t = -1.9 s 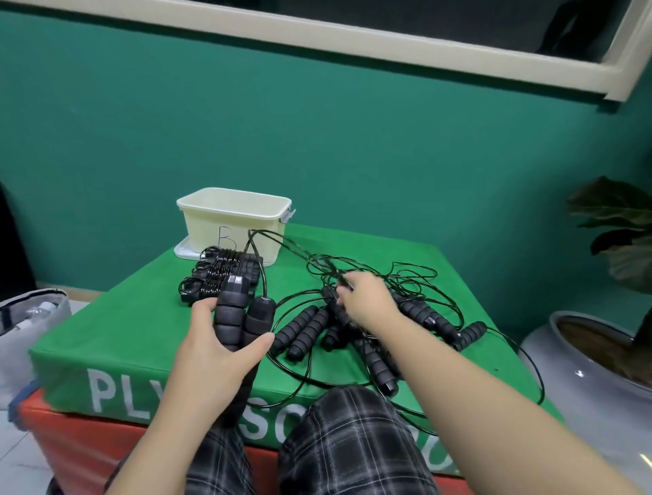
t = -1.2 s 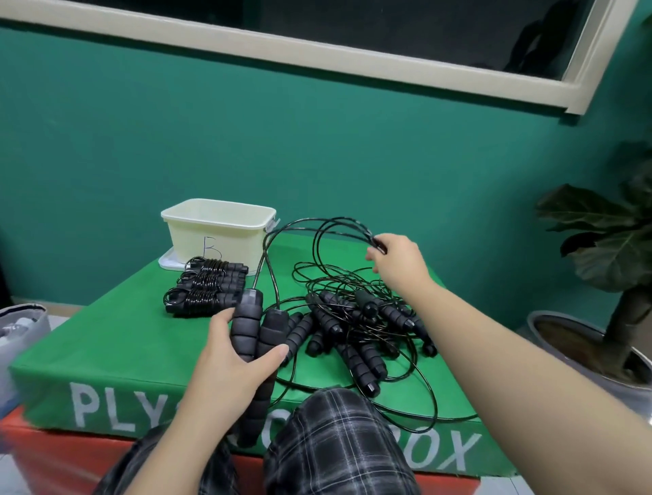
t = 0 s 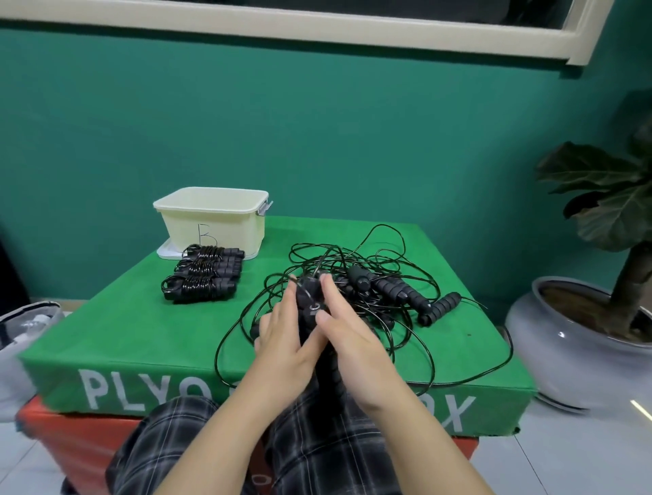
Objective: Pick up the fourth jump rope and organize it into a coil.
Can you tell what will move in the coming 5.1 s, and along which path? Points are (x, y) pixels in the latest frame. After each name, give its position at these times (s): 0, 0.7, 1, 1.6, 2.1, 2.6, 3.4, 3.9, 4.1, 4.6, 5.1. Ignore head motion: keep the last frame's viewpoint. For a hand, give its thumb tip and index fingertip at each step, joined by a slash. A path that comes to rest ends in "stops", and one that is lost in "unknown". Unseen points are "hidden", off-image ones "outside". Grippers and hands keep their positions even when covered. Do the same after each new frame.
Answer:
black jump rope with foam handles: (312, 316) (317, 333) (323, 347) (329, 360) (326, 352) (311, 354) (284, 383) (278, 387) (298, 364) (343, 341) (371, 336)
left hand: (329, 322)/(305, 270) (333, 335)/(313, 291) (318, 324)/(320, 306) (328, 327)/(330, 310) (336, 329)/(335, 301) (312, 327)/(283, 357) (270, 348)/(243, 375) (242, 351)/(207, 381) (216, 334)/(206, 361) (258, 345)/(271, 360) (334, 379)/(344, 352)
right hand: (318, 316)/(321, 274) (319, 313)/(320, 297) (329, 314)/(326, 284) (339, 323)/(333, 294) (300, 382)/(337, 316) (305, 378)/(312, 357) (300, 401)/(295, 365) (302, 406)/(293, 370) (303, 392)/(301, 369) (315, 372)/(325, 361) (331, 355)/(345, 351)

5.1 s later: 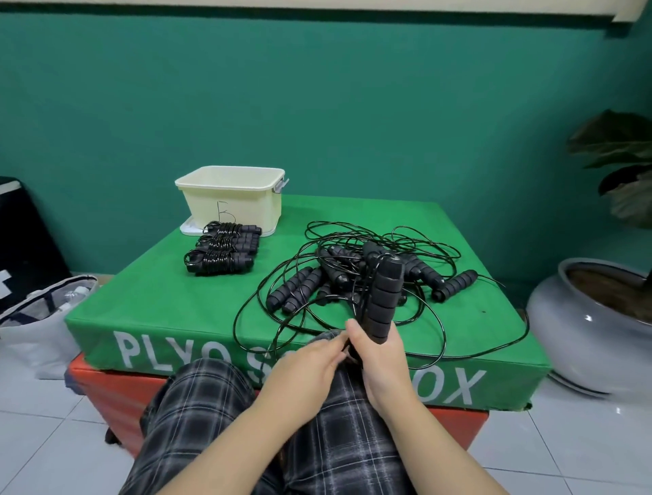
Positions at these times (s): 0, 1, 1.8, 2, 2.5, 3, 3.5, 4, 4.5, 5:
black jump rope with foam handles: (380, 306) (318, 339) (270, 367) (276, 348) (277, 306) (270, 313) (261, 315) (257, 311) (264, 309) (258, 315)
left hand: (343, 346)/(354, 321) (252, 315)/(228, 332) (251, 309)/(243, 325) (273, 315)/(264, 332) (282, 331)/(282, 348) (279, 337)/(269, 361) (260, 340)/(267, 360) (263, 342)/(269, 347) (259, 344)/(266, 327) (257, 330)/(268, 333)
right hand: (341, 323)/(355, 321) (314, 358)/(313, 334) (307, 354)/(298, 346) (308, 365)/(302, 336) (293, 323)/(308, 299) (274, 345)/(294, 331) (261, 354)/(278, 338) (268, 332)/(282, 312) (270, 334)/(286, 305) (276, 328)/(269, 329)

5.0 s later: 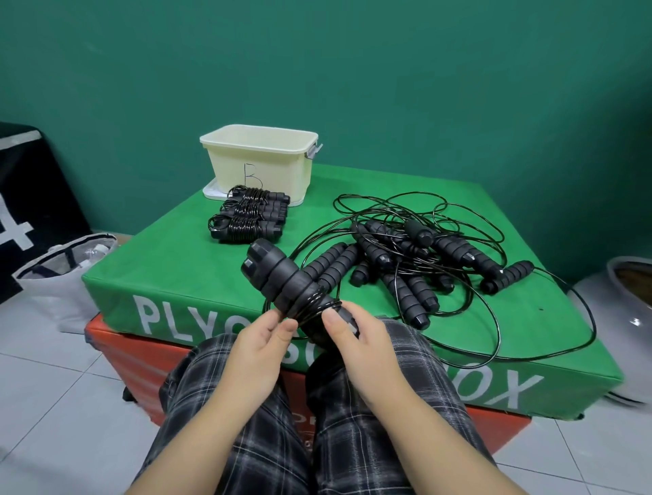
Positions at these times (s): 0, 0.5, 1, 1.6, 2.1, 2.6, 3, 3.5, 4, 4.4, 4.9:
black jump rope with foam handles: (300, 293) (288, 292) (308, 302) (315, 291) (309, 293) (296, 294) (301, 299) (310, 291) (313, 289) (308, 296) (301, 298)
left hand: (300, 312)/(307, 314) (292, 312)/(286, 336) (316, 339)/(296, 353) (291, 322)/(305, 324) (293, 303)/(306, 319) (291, 318)/(293, 339) (302, 318)/(296, 340) (296, 315)/(297, 337) (299, 312)/(305, 306) (301, 313)/(308, 314) (299, 317)/(304, 327)
right hand: (321, 311)/(310, 311) (298, 336)/(319, 280) (304, 338)/(341, 266) (306, 329)/(327, 281) (316, 315)/(308, 296) (309, 324)/(320, 275) (301, 327)/(328, 271) (303, 318)/(328, 272) (303, 315)/(323, 270) (307, 324)/(334, 291) (305, 327)/(328, 280)

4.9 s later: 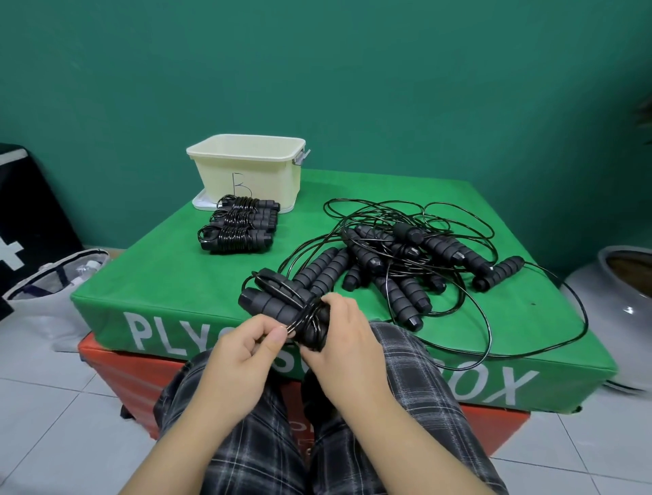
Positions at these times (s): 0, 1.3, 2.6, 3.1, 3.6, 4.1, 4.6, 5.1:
black jump rope with foam handles: (290, 307) (290, 309) (348, 276) (345, 275) (327, 282) (337, 277) (320, 286) (320, 286)
left hand: (288, 328)/(294, 337) (283, 322)/(282, 348) (274, 240)/(281, 222) (295, 277)/(289, 235) (255, 276)/(246, 246) (284, 318)/(265, 309) (301, 310)/(301, 313) (295, 315)/(296, 338)
right hand: (296, 337)/(317, 287) (300, 322)/(293, 333) (326, 305)/(356, 260) (326, 307)/(353, 260) (317, 313)/(332, 264) (324, 310)/(345, 261) (315, 324)/(327, 268) (306, 322)/(338, 272)

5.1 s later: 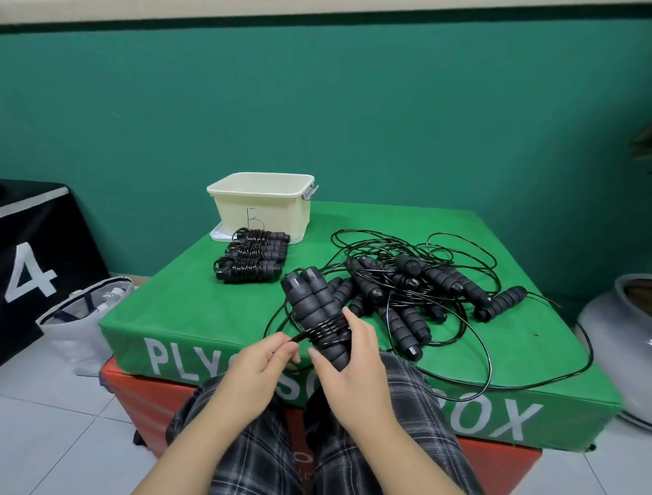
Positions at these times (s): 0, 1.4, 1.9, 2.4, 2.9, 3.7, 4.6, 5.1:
black jump rope with foam handles: (320, 316) (315, 315) (316, 321) (314, 322) (300, 318) (322, 319) (323, 321) (315, 323)
left hand: (297, 343)/(297, 365) (303, 342)/(312, 345) (300, 338)/(319, 353) (297, 331)/(304, 354) (301, 324)/(281, 362) (310, 338)/(302, 333) (293, 337)/(300, 351) (300, 332)/(303, 344)
right hand: (307, 350)/(337, 303) (298, 356)/(342, 290) (309, 349)/(327, 301) (313, 350)/(323, 312) (303, 345)/(311, 306) (303, 355)/(325, 314) (309, 350)/(328, 305) (322, 348)/(322, 314)

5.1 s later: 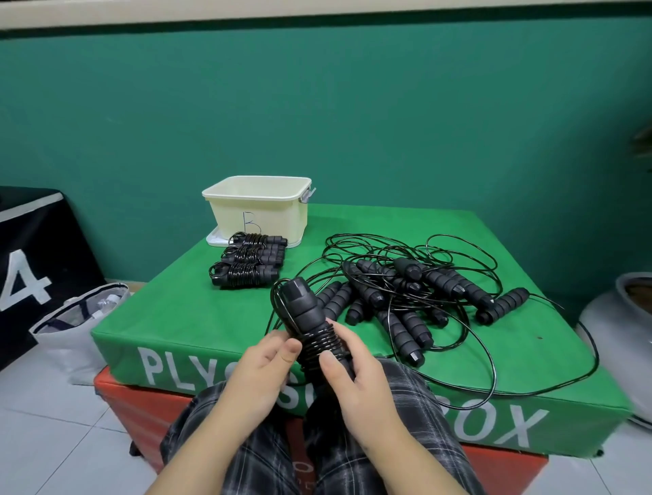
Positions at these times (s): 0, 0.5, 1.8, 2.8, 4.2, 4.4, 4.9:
black jump rope with foam handles: (313, 331) (319, 330) (310, 345) (327, 331) (330, 329) (324, 333) (318, 334)
left hand: (297, 342)/(301, 353) (310, 346)/(311, 353) (295, 349)/(310, 345) (299, 350)/(305, 344) (305, 349)/(321, 337) (289, 349)/(298, 352) (296, 360)/(292, 339)
right hand: (320, 357)/(320, 321) (304, 360)/(332, 305) (311, 370)/(315, 327) (302, 357)/(333, 311) (308, 355)/(335, 310) (310, 360)/(328, 316) (312, 363)/(323, 319)

